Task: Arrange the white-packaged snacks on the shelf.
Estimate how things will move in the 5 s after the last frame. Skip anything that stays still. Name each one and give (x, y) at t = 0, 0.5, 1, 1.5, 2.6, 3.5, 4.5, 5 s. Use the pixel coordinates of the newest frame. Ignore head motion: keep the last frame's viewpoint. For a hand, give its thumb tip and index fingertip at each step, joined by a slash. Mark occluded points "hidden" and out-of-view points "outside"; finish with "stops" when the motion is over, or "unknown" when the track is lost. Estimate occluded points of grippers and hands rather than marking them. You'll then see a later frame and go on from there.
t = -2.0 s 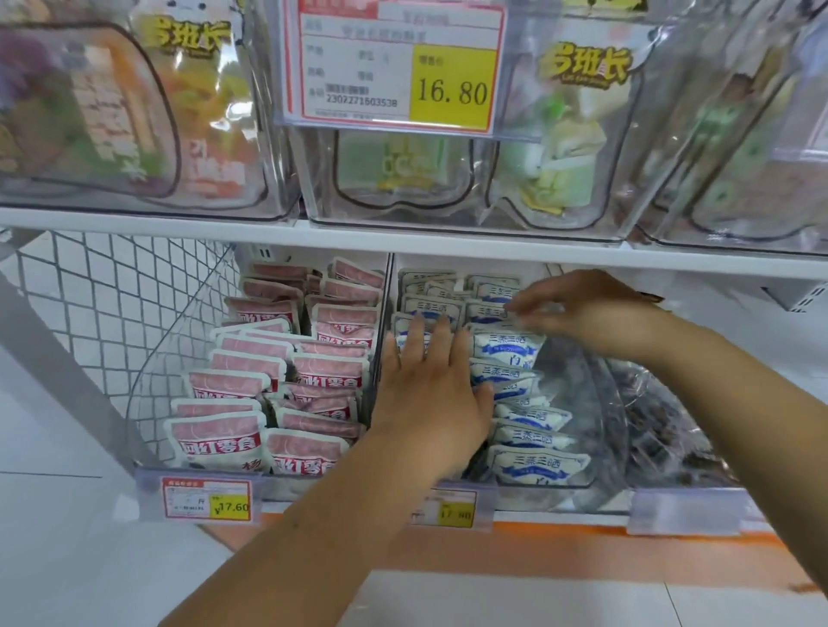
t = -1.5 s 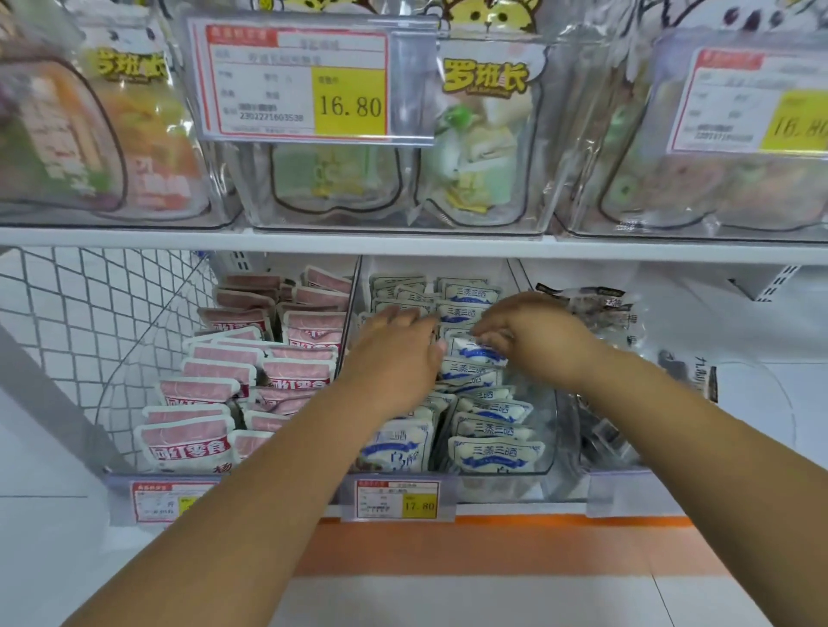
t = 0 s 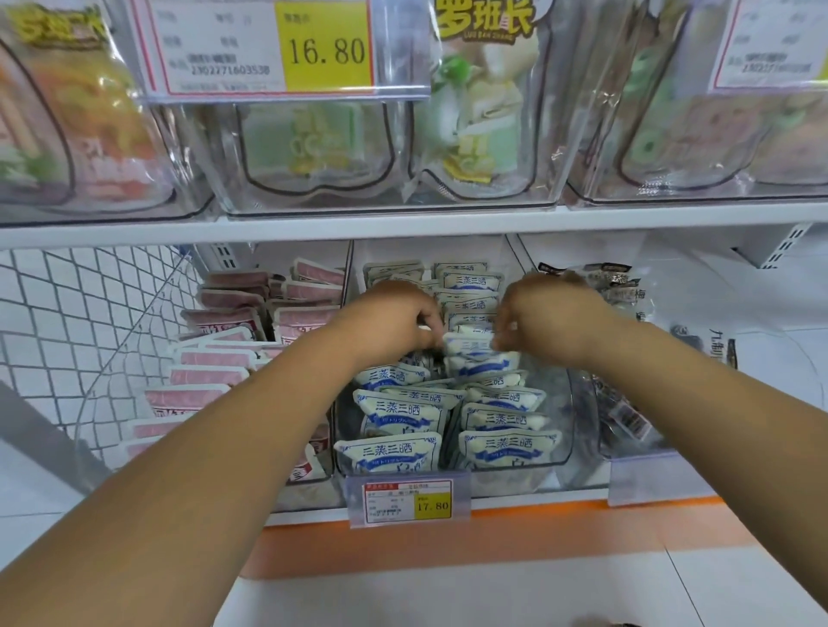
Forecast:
white and blue snack packet: (481, 363) (469, 354) stops
left hand: (440, 340)/(441, 335) (420, 335)/(417, 327) (393, 291)/(398, 290) (379, 275)/(384, 282) (469, 287)/(471, 283) (379, 315)/(380, 318) (357, 312)/(353, 268) (355, 313)/(353, 268)
right hand: (486, 339)/(498, 339) (490, 348)/(496, 349) (472, 362)/(464, 340) (472, 362)/(469, 344) (472, 358)/(467, 344) (403, 308)/(402, 316) (421, 286)/(427, 292) (396, 279)/(398, 282)

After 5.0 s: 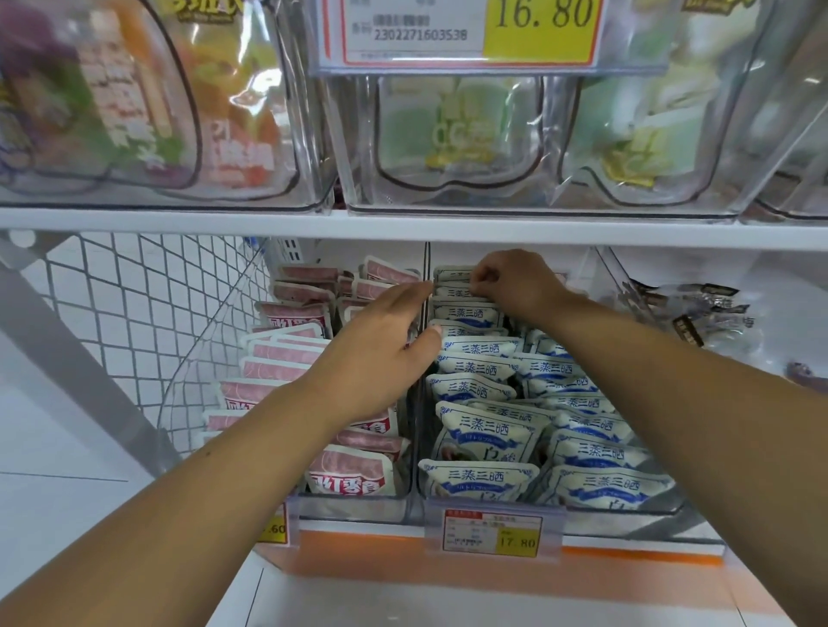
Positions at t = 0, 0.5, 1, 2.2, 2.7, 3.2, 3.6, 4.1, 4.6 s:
left hand: (439, 320)/(436, 271) (487, 407)/(495, 360) (481, 393)/(506, 364) (480, 466)/(480, 456) (460, 478)/(494, 417) (520, 407)/(523, 340) (554, 395)/(520, 327) (546, 398)/(516, 326) (540, 387)/(516, 325)
right hand: (471, 285)/(472, 289) (494, 338)/(496, 333) (520, 345)/(521, 344) (502, 387)/(497, 395) (545, 351)/(528, 360) (540, 418)/(543, 355) (560, 352)/(560, 349) (590, 343)/(595, 355) (556, 406)/(539, 351)

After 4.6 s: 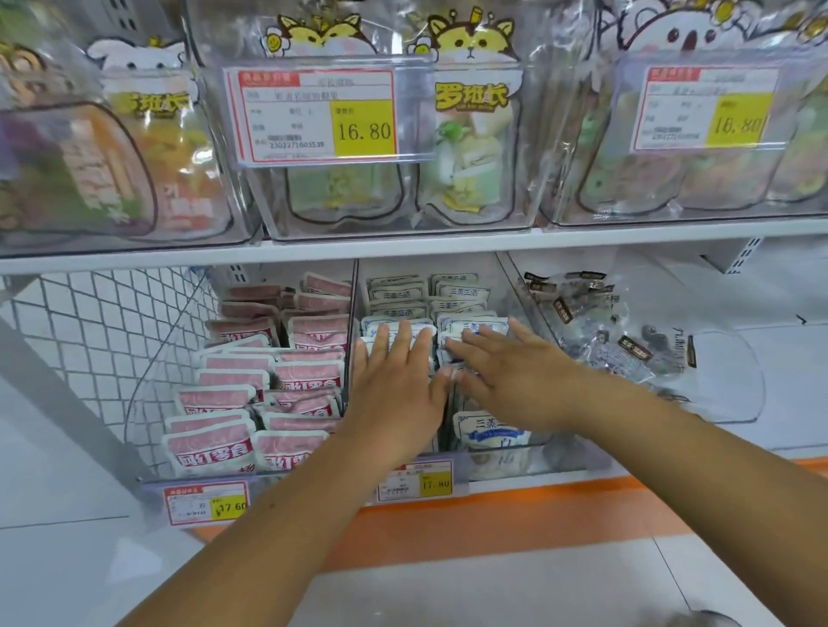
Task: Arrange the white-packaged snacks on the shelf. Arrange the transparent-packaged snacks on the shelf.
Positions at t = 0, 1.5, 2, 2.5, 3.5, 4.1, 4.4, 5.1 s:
clear preserved plum packet: (625, 362) (620, 362) (676, 351) (637, 339) (570, 321) (542, 326) (536, 328) (555, 322)
left hand: (445, 360)/(427, 316) (596, 369)/(585, 315) (685, 403)/(664, 316) (661, 354)/(638, 337) (571, 324)/(562, 311) (543, 330)/(533, 313) (534, 331)/(534, 319) (558, 323)/(556, 310)
right hand: (457, 373)/(447, 334) (630, 363)/(634, 311) (695, 341)/(690, 315) (667, 360)/(657, 328) (587, 423)/(578, 388) (585, 389)/(563, 380) (581, 423)/(539, 379) (615, 401)/(596, 389)

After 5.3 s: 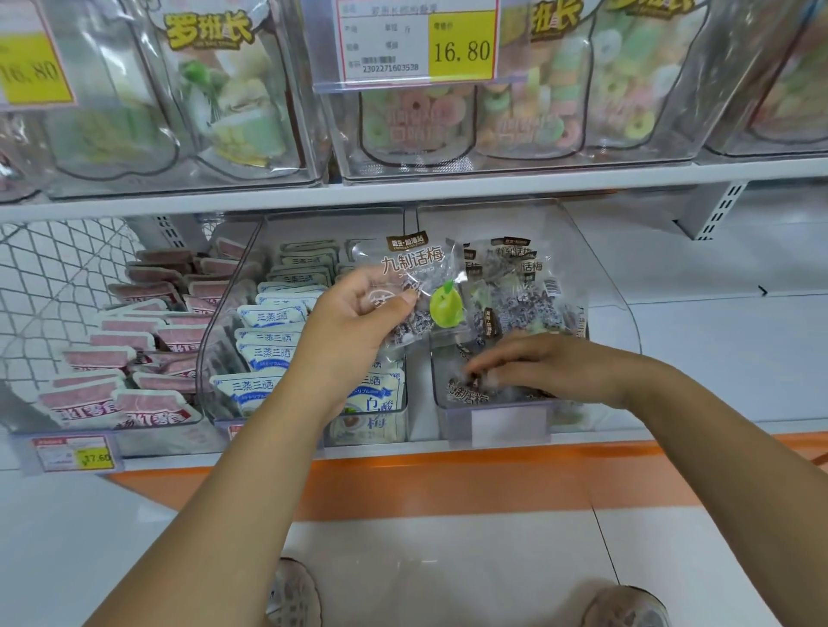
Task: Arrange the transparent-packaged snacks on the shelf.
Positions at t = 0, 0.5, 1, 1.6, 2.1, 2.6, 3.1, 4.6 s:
clear preserved plum packet: (414, 292) (413, 293) (479, 369) (478, 390) stops
clear preserved plum packet: (476, 378) (487, 359) (525, 346) (499, 365) (467, 361) (470, 373) hidden hidden
left hand: (411, 293)/(412, 274) (411, 293)/(410, 276) (495, 372)/(497, 350) (466, 385)/(470, 349) (464, 392)/(463, 392) (451, 392)/(467, 350) (524, 379)/(523, 367) (533, 361)/(539, 356)
right hand: (479, 373)/(460, 372) (506, 341)/(493, 339) (543, 305)/(531, 298) (510, 360)/(502, 351) (506, 333)/(505, 346) (479, 349)/(462, 352) (544, 376)/(535, 362) (577, 323)/(556, 330)

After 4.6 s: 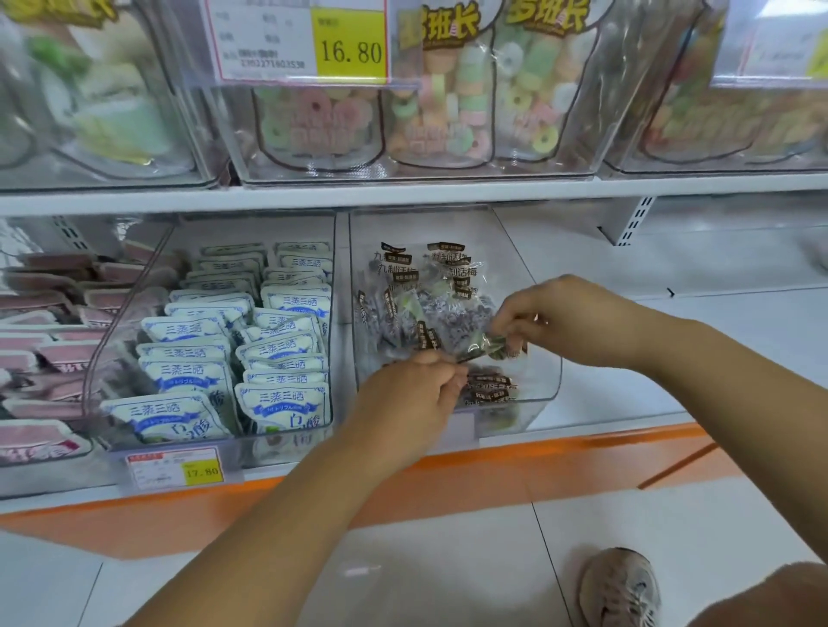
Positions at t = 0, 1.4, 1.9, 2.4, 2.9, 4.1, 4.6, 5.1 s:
clear preserved plum packet: (476, 349) (445, 283) (404, 300) (409, 289) (463, 320) (480, 316) (466, 323) (469, 358)
clear preserved plum packet: hidden (464, 340) (451, 335) (468, 314) (481, 332) (492, 330) (476, 334) (476, 352)
clear preserved plum packet: hidden (511, 344) (511, 344) (511, 344) (511, 344) (550, 296) (526, 278) (480, 307)
left hand: (463, 368)/(471, 362) (440, 303)/(422, 286) (395, 293)/(400, 268) (416, 278)/(428, 257) (449, 311)/(456, 270) (467, 314)/(480, 263) (466, 336)/(470, 291) (471, 392)/(452, 328)
right hand: (504, 329)/(485, 337) (485, 286)/(485, 282) (474, 314)/(470, 324) (490, 289)/(496, 298) (498, 316)/(501, 280) (564, 277)/(568, 269) (536, 255)/(526, 245) (486, 309)/(468, 282)

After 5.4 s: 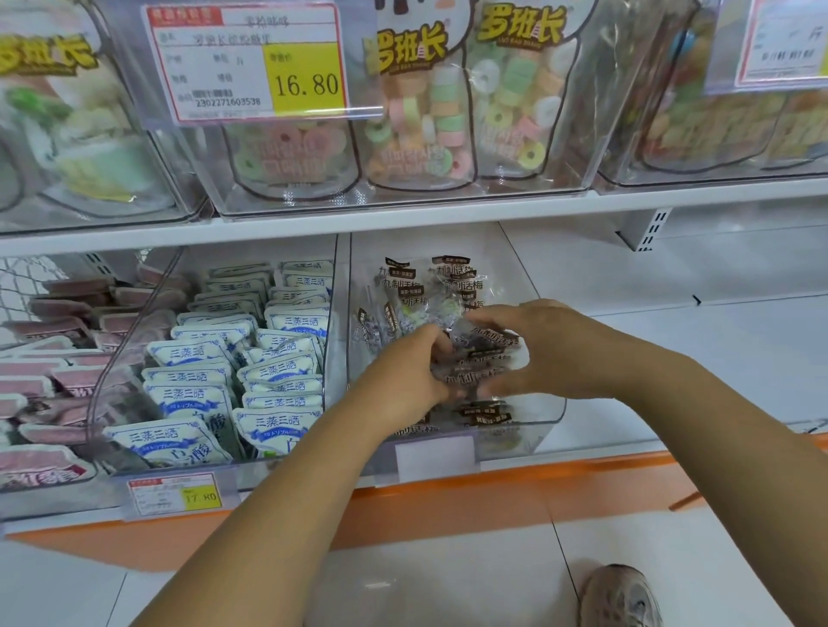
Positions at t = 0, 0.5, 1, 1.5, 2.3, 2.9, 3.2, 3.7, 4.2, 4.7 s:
clear preserved plum packet: (474, 375) (484, 369) (484, 369) (487, 372) (487, 376) (482, 376) (488, 373) (490, 371) (490, 371) hidden
clear preserved plum packet: hidden hidden hidden hidden (428, 300) (441, 289) (431, 310) (440, 327) (416, 345) (416, 345)
left hand: (470, 390)/(453, 350) (447, 423)/(470, 385) (458, 391)/(466, 390) (480, 401)/(453, 372) (479, 389)/(464, 323) (479, 391)/(457, 330) (473, 360)/(446, 353) (471, 373)/(457, 331) (352, 333)/(338, 285) (360, 352)/(335, 298)
right hand: (474, 383)/(460, 307) (483, 334)/(458, 275) (488, 339)/(473, 295) (482, 357)/(460, 321) (448, 331)/(458, 314) (479, 277)/(474, 284) (459, 294)/(466, 307) (467, 336)/(461, 323) (383, 308)/(402, 306) (380, 330)/(406, 329)

